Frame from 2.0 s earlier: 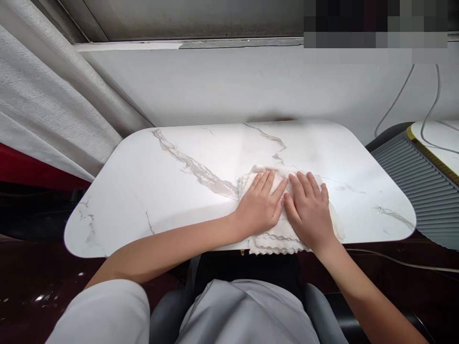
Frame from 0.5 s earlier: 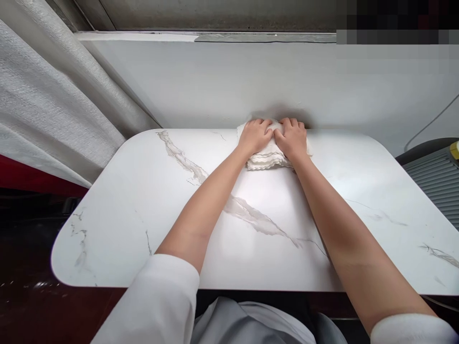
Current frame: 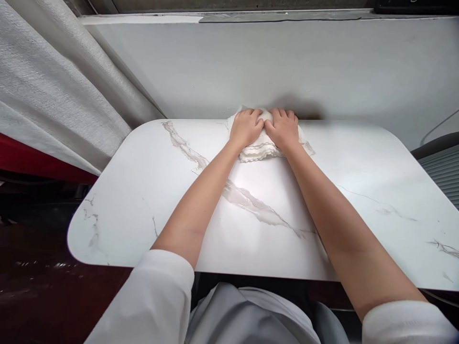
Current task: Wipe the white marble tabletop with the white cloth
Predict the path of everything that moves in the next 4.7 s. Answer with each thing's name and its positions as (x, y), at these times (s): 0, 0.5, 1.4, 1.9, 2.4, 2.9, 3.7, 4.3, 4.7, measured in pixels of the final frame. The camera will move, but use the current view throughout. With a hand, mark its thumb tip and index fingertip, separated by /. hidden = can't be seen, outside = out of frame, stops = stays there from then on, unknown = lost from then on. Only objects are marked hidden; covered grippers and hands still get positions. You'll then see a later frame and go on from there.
white cloth: (264, 135) (262, 174) (225, 223) (222, 162) (220, 138) (215, 132) (181, 176) (131, 232) (165, 172)
left hand: (259, 119)/(263, 114) (256, 157)/(259, 145) (218, 205)/(220, 192) (216, 141)/(224, 140) (210, 120)/(218, 119) (207, 113)/(215, 114) (178, 162)/(187, 152) (127, 208)/(140, 191) (157, 154)/(162, 145)
right hand: (267, 117)/(267, 115) (265, 159)/(266, 144) (223, 216)/(221, 186) (226, 148)/(227, 135) (224, 125)/(223, 118) (216, 114)/(220, 116) (178, 174)/(184, 153) (111, 248)/(112, 208) (156, 172)/(167, 149)

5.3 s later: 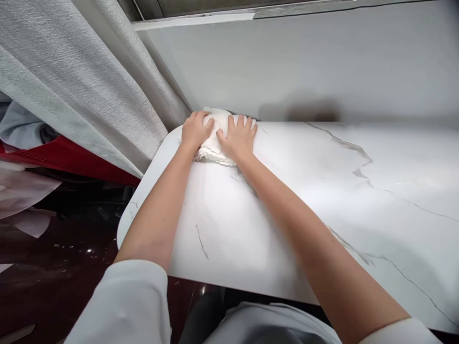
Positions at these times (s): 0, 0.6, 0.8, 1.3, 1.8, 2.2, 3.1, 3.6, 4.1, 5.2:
white cloth: (217, 138) (208, 134) (201, 138) (184, 166) (163, 220) (160, 230) (197, 159) (221, 141) (229, 154) (277, 202)
left hand: (210, 120)/(210, 115) (200, 116)/(202, 115) (193, 120)/(196, 116) (180, 149)/(182, 140) (159, 197)/(160, 178) (155, 208)/(166, 185) (191, 144)/(198, 136) (218, 122)/(222, 119) (225, 138)/(230, 133) (274, 182)/(279, 169)
right hand: (222, 130)/(231, 119) (209, 125)/(220, 115) (200, 133)/(212, 119) (184, 166)/(197, 146) (156, 228)/(168, 192) (151, 253)/(158, 213) (197, 144)/(195, 139) (223, 121)/(222, 119) (231, 142)/(230, 135) (286, 187)/(274, 169)

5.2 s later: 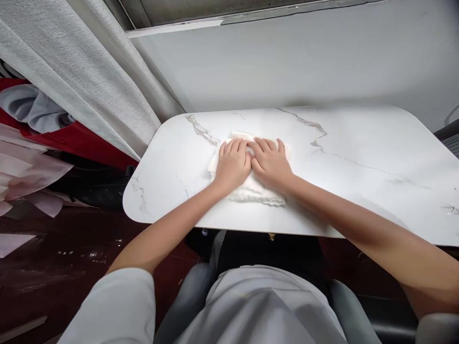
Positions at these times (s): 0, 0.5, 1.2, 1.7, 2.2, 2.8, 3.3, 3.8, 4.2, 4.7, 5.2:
white cloth: (250, 170) (249, 130) (265, 124) (270, 159) (289, 212) (307, 171) (297, 127) (310, 121) (326, 133) (352, 191) (394, 198)
left hand: (245, 152)/(251, 144) (245, 115)/(251, 113) (262, 107)/(267, 107) (266, 141)/(271, 136) (290, 207)/(284, 186) (307, 162)/(309, 149) (296, 115)/(299, 111) (311, 106)/(311, 103) (327, 122)/(325, 115) (364, 183)/(352, 159) (416, 195)/(403, 169)
right hand: (255, 155)/(247, 144) (251, 117)/(247, 114) (271, 108)/(266, 107) (275, 145)/(270, 136) (294, 202)/(283, 186) (312, 156)/(301, 148) (303, 112)/(294, 107) (316, 104)/(307, 102) (333, 115)/(321, 115) (362, 172)/(344, 156) (416, 176)/(384, 164)

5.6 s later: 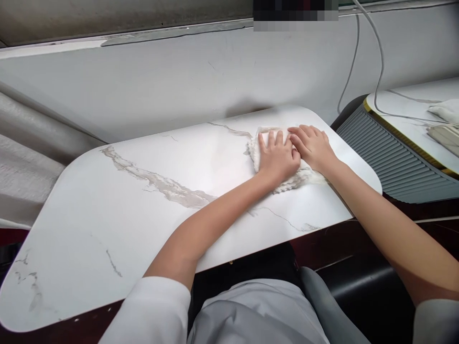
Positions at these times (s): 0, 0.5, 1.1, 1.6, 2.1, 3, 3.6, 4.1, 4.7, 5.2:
white cloth: (292, 161) (278, 133) (285, 124) (307, 131) (346, 179) (342, 193) (303, 142) (277, 127) (261, 131) (269, 159)
left hand: (293, 148)/(290, 136) (280, 122)/(280, 114) (290, 111)/(289, 106) (313, 122)/(307, 114) (361, 173)/(350, 153) (355, 188)/(346, 166) (307, 133)/(305, 125) (281, 116)/(279, 114) (262, 120)/(260, 115) (275, 149)/(270, 137)
right hand: (293, 136)/(287, 132) (281, 109)/(274, 111) (291, 103)/(285, 101) (312, 114)/(307, 108) (358, 160)/(346, 147) (348, 173)/(339, 157) (306, 124)/(299, 117) (278, 110)/(274, 104) (261, 114)/(259, 108) (276, 139)/(271, 129)

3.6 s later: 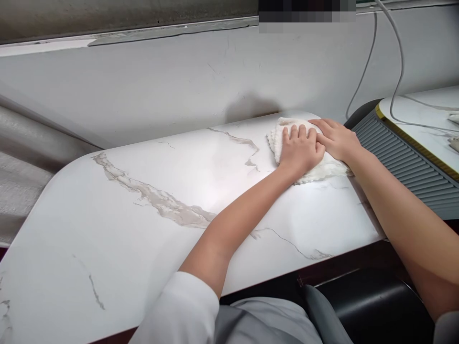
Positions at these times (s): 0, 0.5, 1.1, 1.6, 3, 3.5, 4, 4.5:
white cloth: (311, 151) (282, 134) (264, 138) (273, 170) (234, 177) (224, 144) (215, 142) (210, 157)
left hand: (316, 143)/(312, 133) (287, 123)/(284, 120) (266, 127)/(264, 121) (280, 161)/(275, 146) (233, 168)/(235, 153) (220, 133)/(226, 126) (209, 129)/(215, 122) (205, 151)/(206, 139)
right hand: (314, 133)/(306, 124) (284, 115)/(278, 109) (265, 120)/(262, 113) (281, 149)/(275, 137) (235, 157)/(229, 150) (226, 126)/(223, 122) (215, 123)/(215, 121) (211, 142)/(208, 136)

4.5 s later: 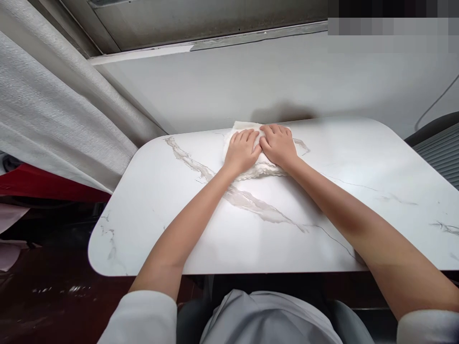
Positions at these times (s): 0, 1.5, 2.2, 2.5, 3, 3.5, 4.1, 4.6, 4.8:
white cloth: (258, 151) (215, 197) (215, 147) (211, 142) (196, 145) (183, 180) (162, 244) (141, 229) (153, 202)
left hand: (257, 144)/(258, 134) (214, 189)/(216, 173) (210, 134)/(214, 129) (205, 129)/(210, 125) (187, 134)/(193, 128) (176, 169)/(180, 159) (148, 234)/(159, 214) (132, 212)/(143, 197) (148, 187)/(156, 176)
right hand: (264, 137)/(259, 131) (220, 183)/(215, 170) (224, 128)/(225, 127) (219, 124)/(220, 125) (199, 134)/(203, 130) (187, 171)/(189, 155) (150, 266)/(150, 229) (130, 240)/(132, 211) (144, 209)/(149, 184)

